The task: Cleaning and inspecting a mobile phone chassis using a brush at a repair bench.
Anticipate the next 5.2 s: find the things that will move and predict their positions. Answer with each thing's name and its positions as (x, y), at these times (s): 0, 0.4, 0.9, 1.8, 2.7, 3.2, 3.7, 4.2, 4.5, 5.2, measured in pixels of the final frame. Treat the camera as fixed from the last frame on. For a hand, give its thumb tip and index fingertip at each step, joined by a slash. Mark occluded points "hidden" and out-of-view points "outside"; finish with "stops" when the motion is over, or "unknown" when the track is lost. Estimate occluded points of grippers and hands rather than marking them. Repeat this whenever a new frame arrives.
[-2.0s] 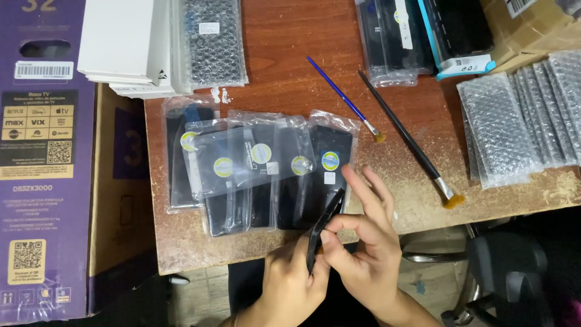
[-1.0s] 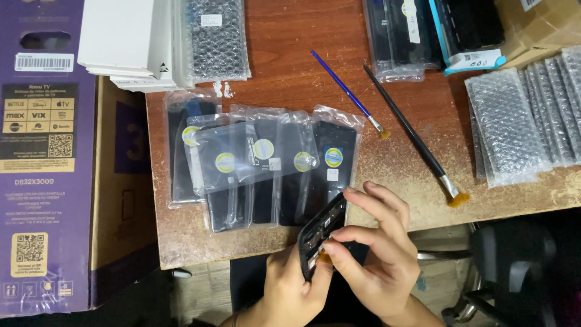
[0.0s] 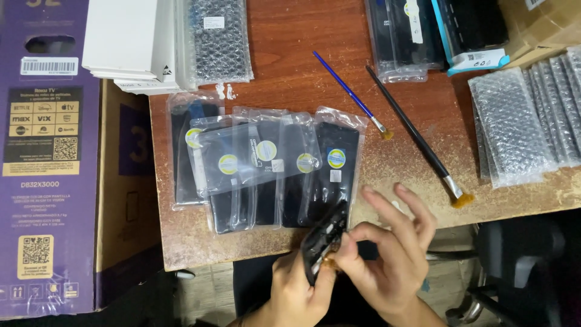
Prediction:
black phone chassis with orange flex cable: (323, 242) (324, 260) (328, 258) (325, 247) (317, 250) (316, 247) (319, 249) (324, 251) (323, 254) (323, 266)
left hand: (328, 259)/(326, 244) (333, 266)/(332, 259) (337, 262)/(334, 258) (333, 252)/(331, 246) (302, 243)/(323, 231) (307, 248)/(307, 261) (325, 257)/(326, 254) (322, 256)/(335, 240) (321, 258)/(331, 241) (339, 279)/(343, 255)
right hand: (344, 236)/(352, 236) (388, 236)/(406, 245) (446, 253)/(445, 241) (454, 260)/(455, 255) (425, 248)/(417, 240) (405, 240)/(412, 243) (340, 257)/(330, 240) (344, 268)/(337, 267) (339, 275)/(336, 275) (346, 289)/(343, 291)

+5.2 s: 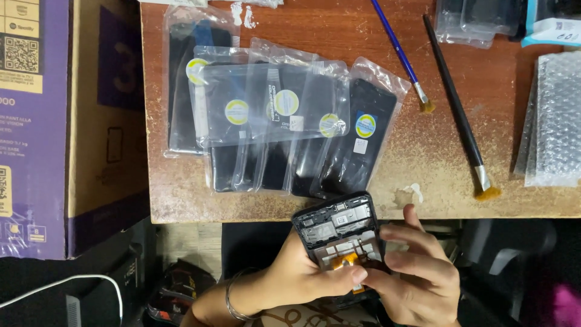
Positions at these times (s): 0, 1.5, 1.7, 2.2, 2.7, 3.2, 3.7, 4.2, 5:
black phone chassis with orange flex cable: (344, 249) (350, 236) (355, 244) (340, 230) (342, 234) (333, 243) (327, 215) (326, 215) (333, 200)
left hand: (366, 270)/(372, 242) (358, 241)/(347, 208) (361, 245)/(354, 211) (353, 238)/(342, 211) (356, 239)/(346, 208) (350, 231)/(339, 211) (343, 227)/(325, 203) (349, 234)/(325, 202) (348, 215)/(331, 201)
right hand: (365, 277)/(361, 279) (348, 238)/(358, 225) (355, 246)/(360, 230) (356, 250)/(372, 229) (354, 236)/(355, 226) (356, 262)/(347, 270) (335, 230)/(347, 211) (352, 236)/(337, 228) (362, 314)/(330, 298)

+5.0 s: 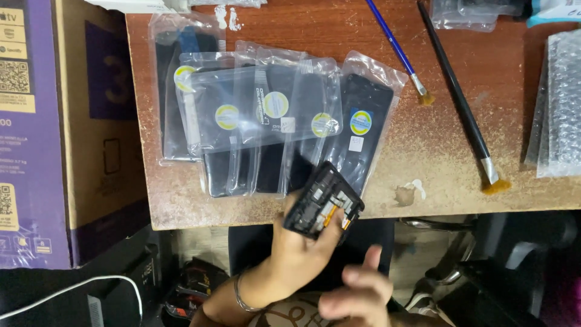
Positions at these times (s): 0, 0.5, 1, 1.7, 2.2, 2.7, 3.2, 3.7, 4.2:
black phone chassis with orange flex cable: (325, 203) (321, 224) (325, 230) (332, 220) (326, 226) (323, 221) (322, 220) (317, 226) (303, 220)
left hand: (340, 217)/(323, 204) (345, 237)/(343, 226) (343, 247)/(345, 228) (349, 254)/(351, 235) (342, 232)/(343, 223) (337, 223)/(345, 207) (325, 210)/(334, 204) (322, 216)/(331, 205) (306, 211)/(315, 205)
right hand: (350, 322)/(322, 304) (392, 303)/(404, 301) (423, 248)/(411, 241) (416, 246)/(408, 241) (399, 238)/(397, 234) (399, 235)/(396, 235) (400, 235)/(399, 234) (399, 234)/(399, 236) (395, 228)/(398, 226)

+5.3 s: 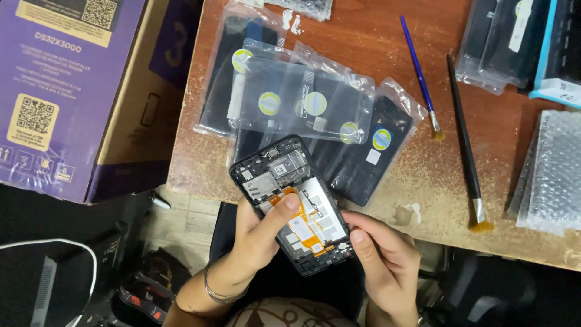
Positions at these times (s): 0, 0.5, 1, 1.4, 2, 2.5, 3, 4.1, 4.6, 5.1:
black phone chassis with orange flex cable: (293, 204) (291, 202) (298, 192) (303, 189) (311, 187) (315, 182) (309, 183) (315, 160) (303, 168) (297, 165)
blue-handled brush: (421, 78) (421, 78) (421, 78) (421, 78) (421, 78) (421, 78) (421, 78) (535, 319) (467, 311) (450, 306)
left hand: (294, 197)/(300, 185) (292, 204)/(303, 200) (300, 189)/(302, 183) (301, 181)/(302, 164) (327, 209)/(331, 192) (318, 222)/(316, 187) (317, 218)/(316, 197) (334, 199)/(313, 155) (319, 200)/(297, 161) (315, 196)/(294, 168)
right hand: (355, 232)/(347, 215) (344, 234)/(348, 204) (349, 235)/(352, 200) (351, 237)/(354, 201) (358, 232)/(367, 199) (369, 235)/(372, 198) (346, 226)/(360, 198) (476, 259)/(457, 247) (424, 264)/(413, 255) (410, 264)/(401, 254)

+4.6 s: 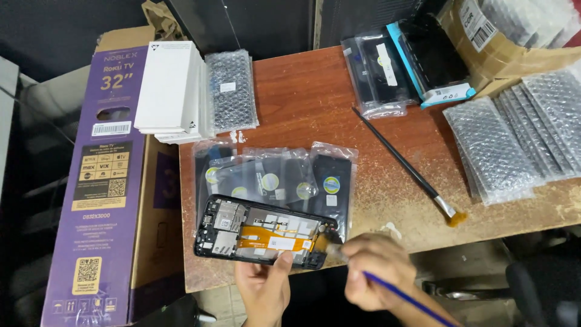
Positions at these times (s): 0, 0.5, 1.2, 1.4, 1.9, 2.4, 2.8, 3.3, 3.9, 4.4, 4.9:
black phone chassis with orange flex cable: (268, 233) (265, 232) (252, 244) (249, 245) (255, 244) (257, 245) (257, 248) (260, 252) (270, 240) (302, 245) (304, 242)
blue-handled brush: (404, 295) (391, 294) (436, 279) (435, 276) (438, 268) (429, 276) (419, 276) (391, 295) (367, 293) (367, 279) (355, 292)
left hand: (287, 252)/(263, 229) (287, 251)/(265, 235) (278, 255)/(244, 235) (277, 256)/(246, 242) (279, 256)/(248, 241) (282, 257)/(252, 240) (282, 259)/(255, 241) (284, 263)/(274, 255) (294, 268)/(270, 242) (312, 276)/(311, 241) (320, 278)/(311, 245)
right hand: (350, 269)/(351, 267) (340, 274)/(341, 269) (367, 252)/(361, 251) (362, 248)/(358, 249) (372, 238)/(369, 238) (368, 247)/(363, 246) (362, 240)/(361, 240) (345, 272)/(343, 275) (324, 271)/(321, 277) (326, 255)/(320, 241) (315, 280)/(314, 276)

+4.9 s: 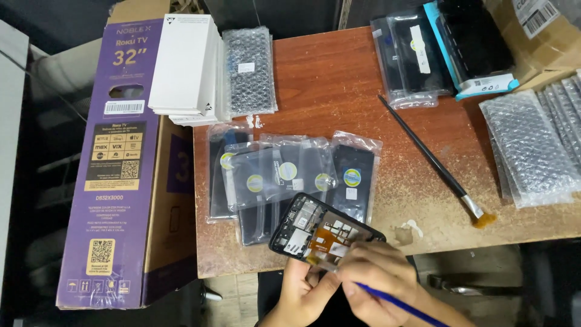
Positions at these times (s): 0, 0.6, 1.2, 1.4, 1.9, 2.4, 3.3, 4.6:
blue-handled brush: (392, 300) (408, 290) (420, 284) (415, 297) (403, 296) (401, 292) (401, 284) (422, 285)
left hand: (342, 274)/(333, 240) (335, 276)/(332, 241) (303, 262)/(310, 224) (303, 266)/(307, 226) (338, 266)/(337, 244) (335, 259)/(334, 254) (337, 259)/(341, 239) (340, 265)/(340, 238)
right hand: (345, 281)/(342, 277) (363, 273)/(350, 265) (373, 249)/(366, 240) (353, 272)/(344, 268) (344, 275)/(334, 271) (348, 268)/(334, 259) (364, 262)/(351, 246) (363, 253)/(355, 246)

